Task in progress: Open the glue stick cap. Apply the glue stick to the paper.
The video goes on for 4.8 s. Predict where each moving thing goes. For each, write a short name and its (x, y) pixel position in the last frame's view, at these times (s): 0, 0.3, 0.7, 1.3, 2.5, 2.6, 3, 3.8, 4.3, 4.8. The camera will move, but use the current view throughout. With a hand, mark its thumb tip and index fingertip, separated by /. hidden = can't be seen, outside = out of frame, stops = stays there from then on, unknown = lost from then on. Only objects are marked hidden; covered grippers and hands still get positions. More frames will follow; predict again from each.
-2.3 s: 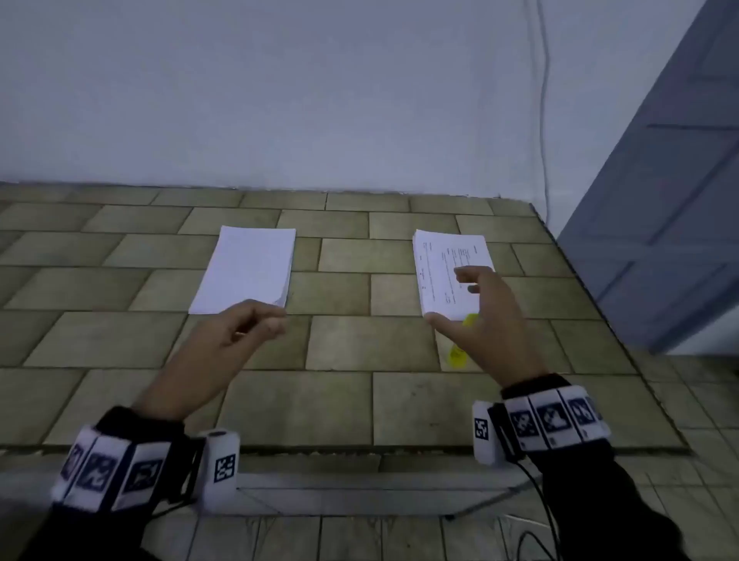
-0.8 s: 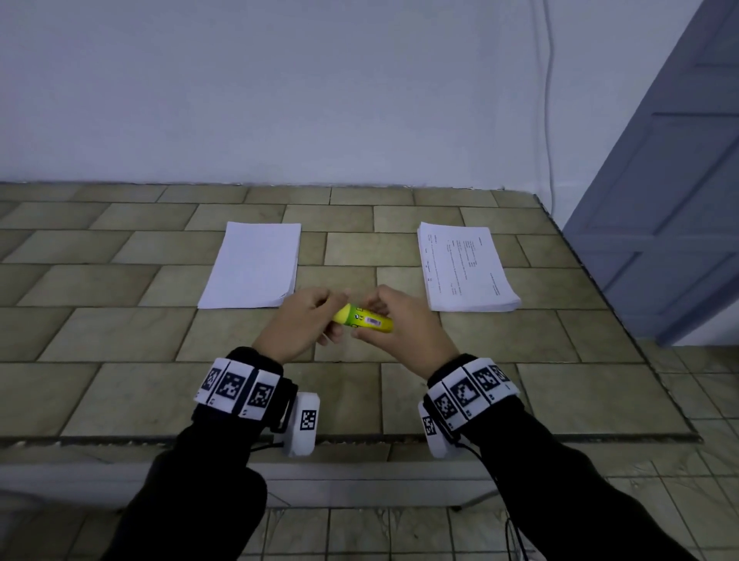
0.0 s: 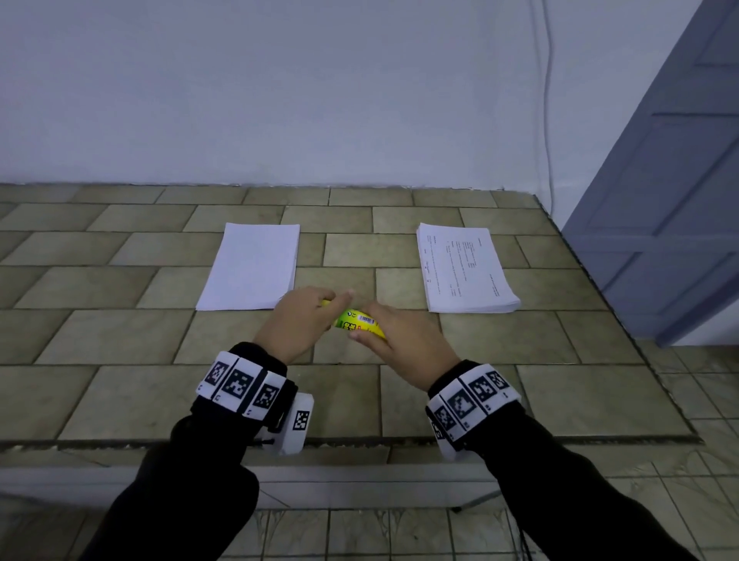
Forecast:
yellow glue stick: (361, 323) (366, 320) (361, 322) (362, 320) (359, 317) (358, 316) (356, 317) (379, 309) (368, 299) (357, 303)
yellow glue stick cap: (329, 305) (333, 305) hidden hidden (330, 309) (330, 309) (327, 311) (216, 346) (208, 352) (208, 352)
left hand: (356, 288)/(332, 321) (355, 294)/(337, 308) (351, 289)/(325, 321) (348, 286)/(322, 315) (334, 273)/(322, 311) (333, 268)/(323, 306) (330, 282)/(317, 312) (224, 353)/(216, 339) (320, 285)/(315, 282) (345, 293)/(350, 295)
right hand: (351, 328)/(357, 311) (358, 316)/(358, 332) (353, 327)/(366, 322) (356, 324)/(363, 329) (351, 322)/(362, 329) (354, 318)/(358, 331) (346, 324)/(361, 316) (373, 318)/(371, 318) (360, 320)/(361, 309) (367, 338)/(373, 313)

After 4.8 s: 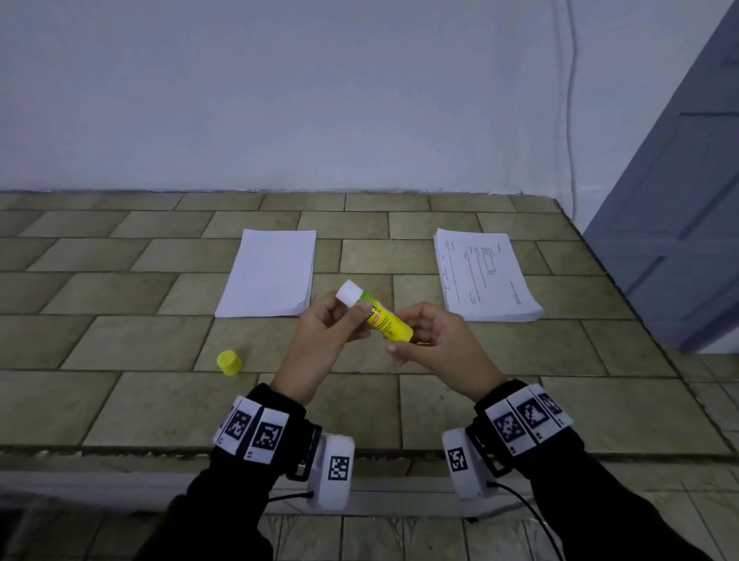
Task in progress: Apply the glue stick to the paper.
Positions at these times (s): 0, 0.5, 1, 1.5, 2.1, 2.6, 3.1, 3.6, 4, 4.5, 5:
yellow glue stick: (378, 313) (376, 307) (375, 315) (369, 311) (369, 309) (368, 310) (366, 316) (369, 320) (382, 326) (419, 318) (420, 326)
left hand: (365, 303)/(370, 305) (357, 300)/(367, 294) (355, 310)/(365, 305) (349, 308)/(358, 302) (350, 308)/(360, 303) (349, 309)/(358, 303) (352, 312)/(356, 309) (352, 316)/(360, 310) (374, 320)/(378, 316) (293, 269)/(259, 266) (288, 287)/(262, 282)
right hand: (388, 348)/(393, 322) (405, 306)/(397, 329) (409, 308)/(399, 338) (401, 314)/(400, 335) (392, 330)/(397, 324) (400, 328)/(401, 318) (394, 329)/(394, 327) (394, 333)/(390, 332) (384, 342)/(387, 319) (410, 322)/(414, 314) (410, 331)/(415, 320)

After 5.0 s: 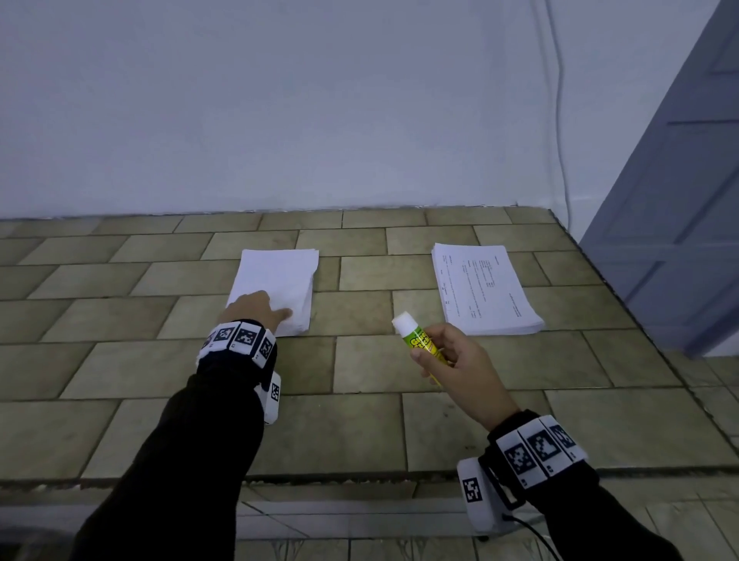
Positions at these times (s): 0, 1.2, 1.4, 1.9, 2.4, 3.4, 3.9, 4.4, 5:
yellow glue stick: (421, 344) (456, 336) (443, 338) (407, 360) (346, 340) (455, 336) (338, 374) (408, 369) (366, 407)
blank white paper sheet: (271, 289) (388, 388) (386, 408) stops
left hand: (288, 306)/(263, 303) (341, 386)/(323, 348) (336, 397)/(311, 354) (347, 403)/(326, 367) (351, 412)/(327, 364) (349, 415)/(328, 363) (359, 425)/(331, 360) (357, 427)/(327, 363) (324, 394)/(330, 369)
right hand: (412, 349)/(416, 337) (450, 342)/(451, 328) (437, 346)/(435, 328) (392, 372)/(407, 345) (336, 352)/(348, 343) (446, 343)/(460, 337) (323, 390)/(336, 375) (396, 385)/(407, 379) (351, 427)/(364, 415)

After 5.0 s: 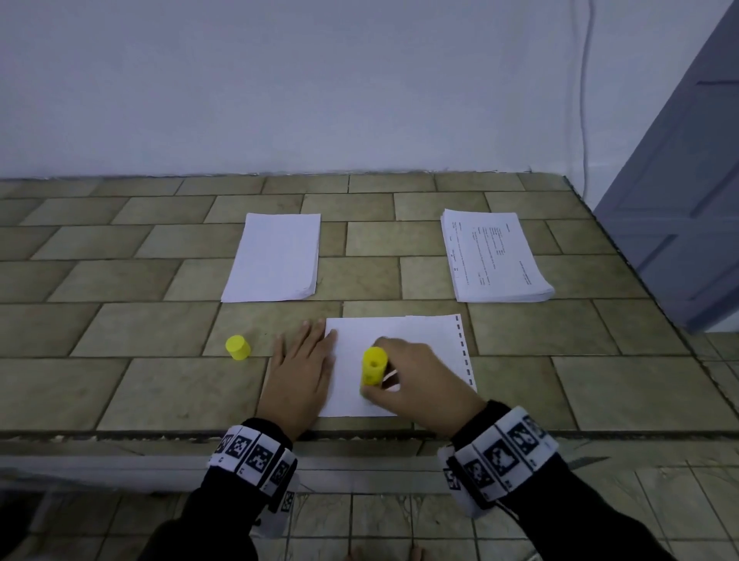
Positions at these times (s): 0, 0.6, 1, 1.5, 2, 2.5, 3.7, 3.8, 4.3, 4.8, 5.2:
yellow glue stick: (373, 368) (389, 372) (475, 373) (354, 373) (344, 336) (387, 326) (420, 316) (434, 334) (468, 366) (459, 300) (479, 311)
left hand: (330, 356)/(335, 333) (328, 356)/(332, 337) (327, 357)/(337, 331) (331, 359)/(340, 334) (330, 358)/(334, 338) (341, 362)/(341, 331) (366, 386)/(338, 331) stops
right hand: (358, 386)/(371, 375) (376, 388)/(387, 379) (462, 388)/(467, 380) (345, 389)/(350, 370) (341, 348)/(347, 335) (380, 343)/(387, 331) (413, 327)/(424, 326) (424, 338)/(434, 339) (459, 382)/(455, 368) (452, 313)/(464, 310) (468, 310)/(480, 300)

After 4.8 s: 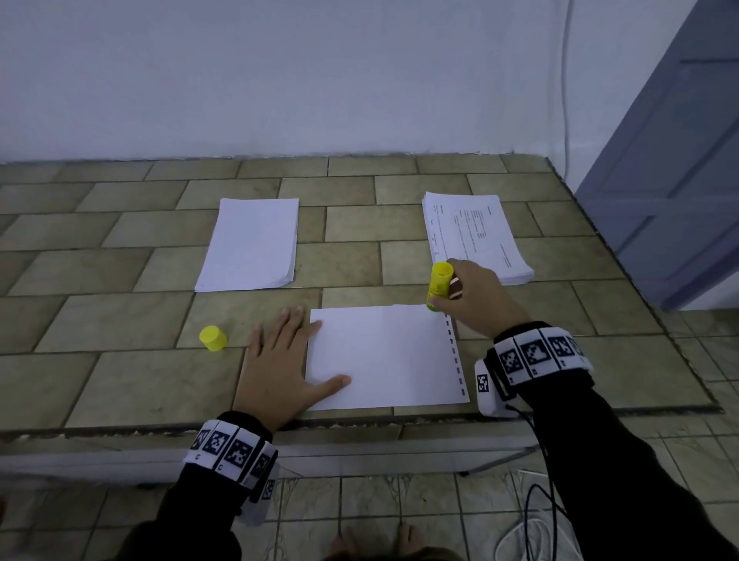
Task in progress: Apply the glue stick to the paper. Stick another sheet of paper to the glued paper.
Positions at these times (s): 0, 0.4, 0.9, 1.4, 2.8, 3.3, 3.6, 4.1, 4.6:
yellow glue stick: (439, 285) (458, 295) (506, 273) (515, 281) stops
printed white paper sheet: (473, 237) (473, 237) (473, 237) (473, 237) (415, 231) (363, 318) (372, 300) (377, 334) (382, 352)
left hand: (346, 373)/(319, 319) (346, 374)/(319, 320) (345, 373)/(318, 320) (343, 371)/(317, 320) (324, 347)/(304, 303) (305, 317)/(302, 279) (314, 331)/(321, 294) (318, 334)/(331, 325) (327, 353)/(331, 340)
right hand: (432, 297)/(443, 294) (448, 294)/(460, 283) (498, 281)/(513, 262) (503, 292)/(524, 274) (428, 255)/(430, 237) (415, 332)/(402, 322) (427, 322)/(423, 293) (438, 334)/(435, 320) (445, 356)/(438, 335)

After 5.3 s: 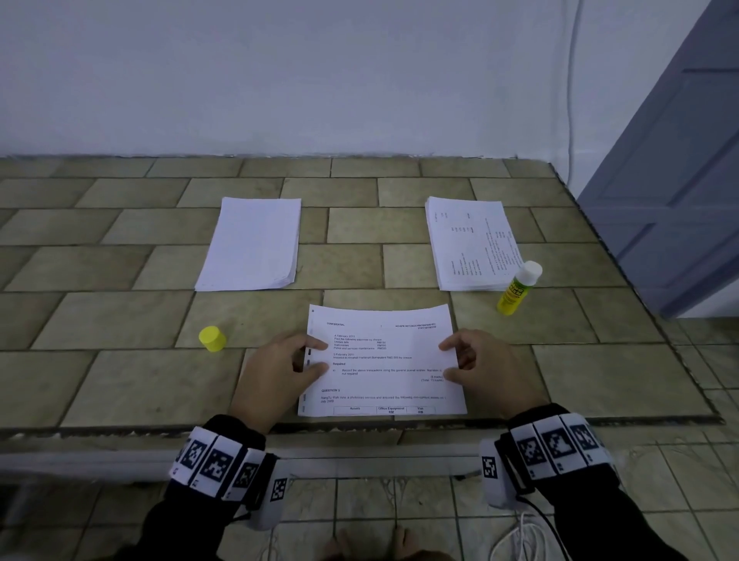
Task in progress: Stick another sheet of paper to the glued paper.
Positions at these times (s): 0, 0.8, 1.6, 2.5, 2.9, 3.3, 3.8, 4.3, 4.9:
left hand: (323, 362)/(325, 346) (335, 339)/(330, 326) (342, 350)/(324, 316) (338, 349)/(323, 320) (337, 351)/(323, 324) (337, 350)/(322, 320) (338, 349)/(323, 320) (346, 348)/(320, 315) (344, 350)/(302, 304)
right hand: (444, 371)/(440, 348) (442, 366)/(437, 344) (402, 356)/(417, 313) (425, 353)/(441, 319) (341, 351)/(358, 311) (416, 343)/(435, 314) (390, 356)/(405, 319) (434, 325)/(435, 312) (443, 298)/(442, 303)

